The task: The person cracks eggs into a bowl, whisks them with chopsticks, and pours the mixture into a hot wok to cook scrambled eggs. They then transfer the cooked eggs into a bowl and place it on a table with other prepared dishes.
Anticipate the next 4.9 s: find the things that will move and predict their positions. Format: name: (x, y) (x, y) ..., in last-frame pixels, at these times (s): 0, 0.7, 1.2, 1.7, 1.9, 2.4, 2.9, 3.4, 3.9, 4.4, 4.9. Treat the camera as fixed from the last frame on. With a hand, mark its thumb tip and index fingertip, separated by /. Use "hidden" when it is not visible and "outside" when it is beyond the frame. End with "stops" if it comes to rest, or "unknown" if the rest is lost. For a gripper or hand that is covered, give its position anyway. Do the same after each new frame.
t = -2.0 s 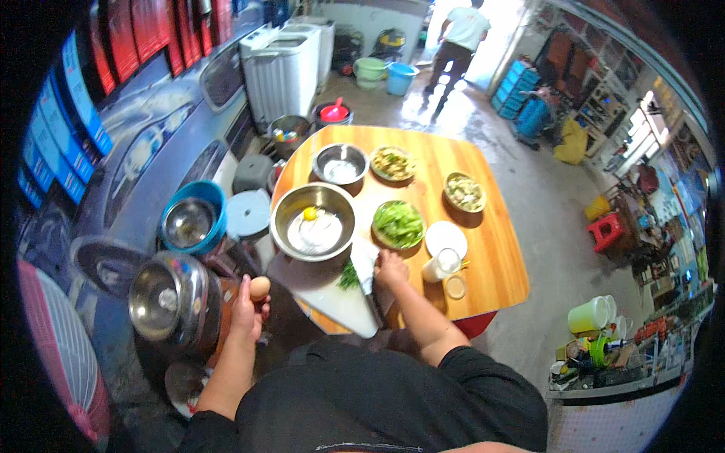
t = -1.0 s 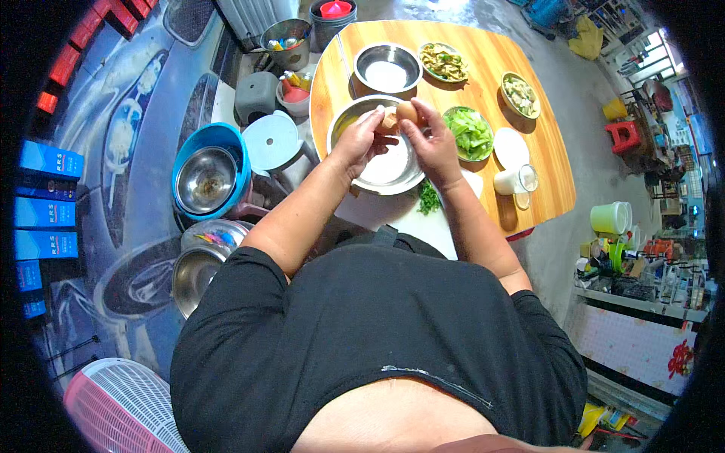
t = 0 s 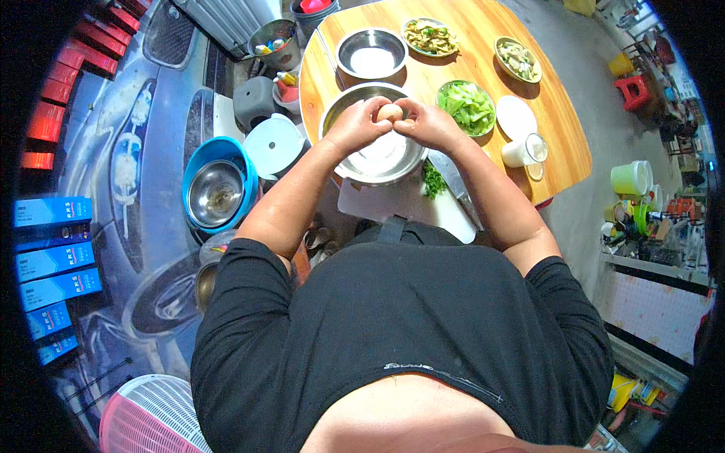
brown egg: (390, 113) (380, 106) (359, 129) (311, 322) (310, 365) hidden hidden hidden hidden hidden hidden
brown egg: hidden hidden hidden hidden (406, 215) (364, 211) (482, 181) (477, 164) (468, 134) (460, 133) (472, 166)
left hand: (388, 124)/(390, 108) (367, 118)/(387, 92) (367, 145)/(359, 115) (320, 323)/(307, 316) (314, 361)/(310, 360) (292, 353)/(288, 360) (307, 283)/(301, 277) (319, 291)/(311, 284) (321, 215)/(316, 204) (305, 161)/(305, 155) (276, 195)/(276, 190)
right hand: (399, 126)/(398, 108) (398, 115)/(391, 95) (403, 129)/(387, 122) (420, 160)/(407, 164) (396, 201)/(385, 205) (369, 216)/(354, 206) (473, 185)/(480, 174) (471, 168)/(477, 152) (482, 125)/(459, 130) (463, 139)/(452, 127) (469, 173)/(477, 158)

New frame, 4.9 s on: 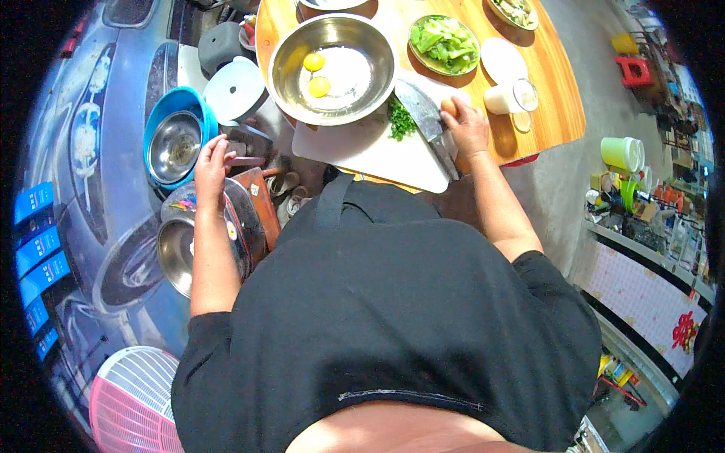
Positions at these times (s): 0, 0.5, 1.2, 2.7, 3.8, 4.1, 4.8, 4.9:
brown egg: (449, 108) (391, 50) (332, 39) (331, 48) hidden hidden hidden hidden
large steel mixing bowl: (333, 69) (333, 69) (333, 69) (333, 69) (333, 69) (333, 69) (345, 64) (358, 61)
left hand: (222, 142)/(224, 136) (319, 75)/(319, 47) (327, 51)/(328, 26) (336, 61)/(342, 23) (278, 273)/(279, 273) (283, 169)/(281, 162) (293, 104)/(300, 105) (296, 101)/(302, 99)
right hand: (444, 115)/(455, 99) (399, 52)/(387, 45) (330, 49)/(325, 31) (349, 48)/(335, 0) (364, 139)/(353, 119) (392, 160)/(392, 136) (481, 185)/(483, 165) (483, 178)/(486, 161)

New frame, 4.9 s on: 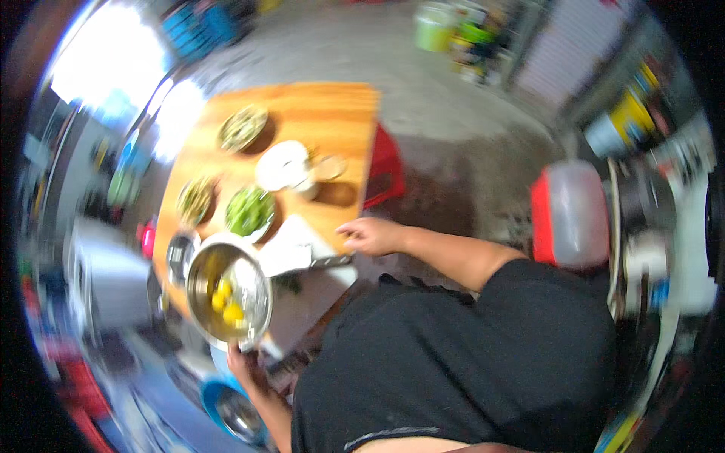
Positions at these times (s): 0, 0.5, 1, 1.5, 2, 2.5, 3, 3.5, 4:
large steel mixing bowl: (229, 292) (320, 261) (465, 250) (545, 285) (572, 272) (574, 275) (571, 271) stops
metal ladle with black handle: hidden hidden (628, 387) (628, 387) (628, 387) (628, 387) (628, 387) (623, 381) (619, 372)
left hand: (236, 341)/(238, 336) (258, 297)/(267, 301) (409, 269)/(408, 248) (529, 290)/(530, 292) (562, 267)/(564, 268) (565, 289)/(564, 287) stops
right hand: (347, 245)/(340, 231) (373, 295)/(366, 259) (497, 301)/(501, 277) (583, 353)/(574, 332) (585, 391)/(594, 388) (597, 359)/(609, 358) (597, 359)/(608, 360) (599, 387)/(606, 387) (602, 386)/(607, 382)

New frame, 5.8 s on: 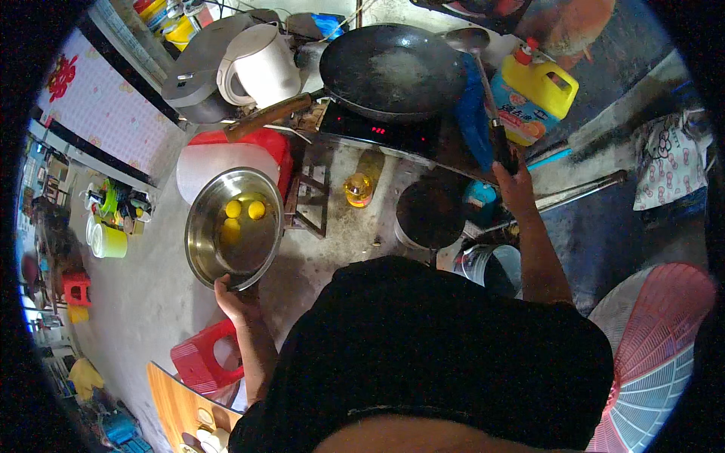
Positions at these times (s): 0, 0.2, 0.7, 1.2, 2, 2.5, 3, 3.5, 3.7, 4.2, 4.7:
large steel mixing bowl: (234, 229) (236, 225) (233, 235) (237, 233) (237, 267) (239, 282) (238, 281) (241, 272) stops
pair of black chopsticks: hidden hidden hidden (483, 119) (279, 256) (273, 248) (281, 250) (275, 246) (271, 236) (285, 229) (280, 232)
left hand: (225, 277)/(229, 264) (228, 274)/(230, 262) (226, 287)/(231, 277) (234, 283)/(239, 276) (235, 312)/(242, 305) (238, 325)/(239, 317) (237, 324)/(238, 316) (239, 317)/(244, 309) stops
right hand: (495, 163)/(501, 146) (489, 146)/(507, 130) (469, 129)/(479, 121) (493, 108)/(494, 100) (265, 238)/(278, 241) (270, 250)/(272, 251) (271, 245)/(279, 250) (268, 242)/(272, 247) (272, 228)/(278, 233) (281, 224)/(287, 229) (278, 222)/(286, 230)

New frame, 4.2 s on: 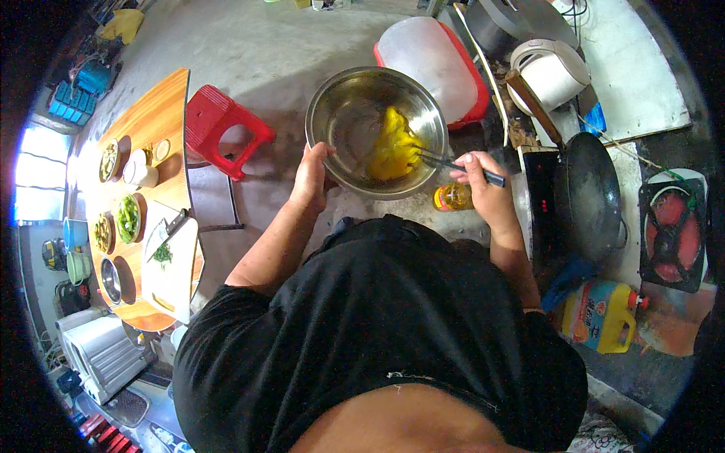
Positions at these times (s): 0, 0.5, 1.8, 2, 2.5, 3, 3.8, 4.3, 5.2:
large steel mixing bowl: (376, 133) (374, 132) (378, 128) (377, 127) (381, 131) (372, 125) (371, 129) (386, 129) (394, 134)
pair of black chopsticks: (458, 166) (452, 162) (457, 167) (459, 156) (451, 156) (446, 150) (453, 159) (472, 171) (467, 187)
left hand: (327, 144)/(336, 147) (320, 145)/(331, 148) (322, 142)/(336, 147) (321, 141)/(336, 145) (324, 142)/(337, 148) (330, 138)/(333, 123) (316, 140)/(326, 142) (329, 134)/(338, 137) (342, 132)/(346, 134)
right hand: (463, 162)/(454, 167) (465, 158)/(453, 166) (469, 157)/(454, 164) (477, 158)/(462, 163) (468, 161)/(454, 164) (470, 155)/(458, 159) (466, 156)/(452, 163) (476, 168)/(462, 172) (481, 174)/(467, 178)

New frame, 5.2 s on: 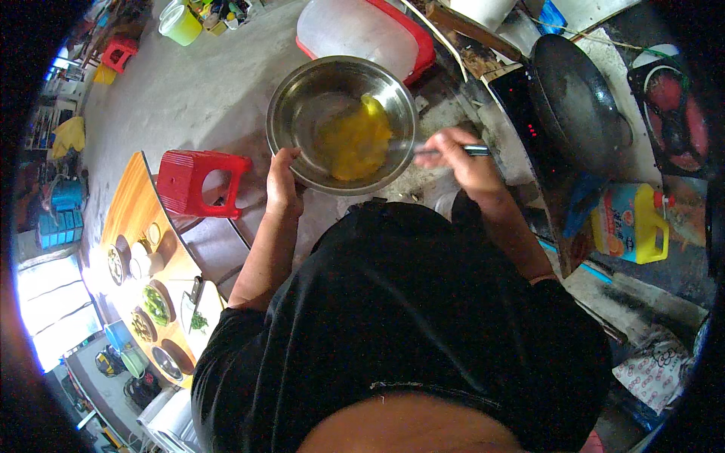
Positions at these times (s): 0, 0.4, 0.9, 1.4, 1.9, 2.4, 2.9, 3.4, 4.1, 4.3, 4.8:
large steel mixing bowl: (342, 126) (345, 123) (346, 127) (359, 128) (350, 128) (347, 126) (347, 127) (340, 129) stops
pair of black chopsticks: (436, 151) (443, 145) (444, 138) (454, 154) (412, 159) (419, 127) (421, 113) (423, 129) (415, 141) (429, 130) (438, 135)
right hand: (445, 132)/(432, 140) (442, 137)/(430, 145) (446, 138)/(432, 146) (465, 136)/(450, 145) (436, 136)/(426, 148) (426, 128)/(417, 139) (420, 117)/(412, 124) (415, 118)/(408, 128) (422, 130)/(414, 141) (429, 125)/(420, 135) (438, 133)/(428, 143)

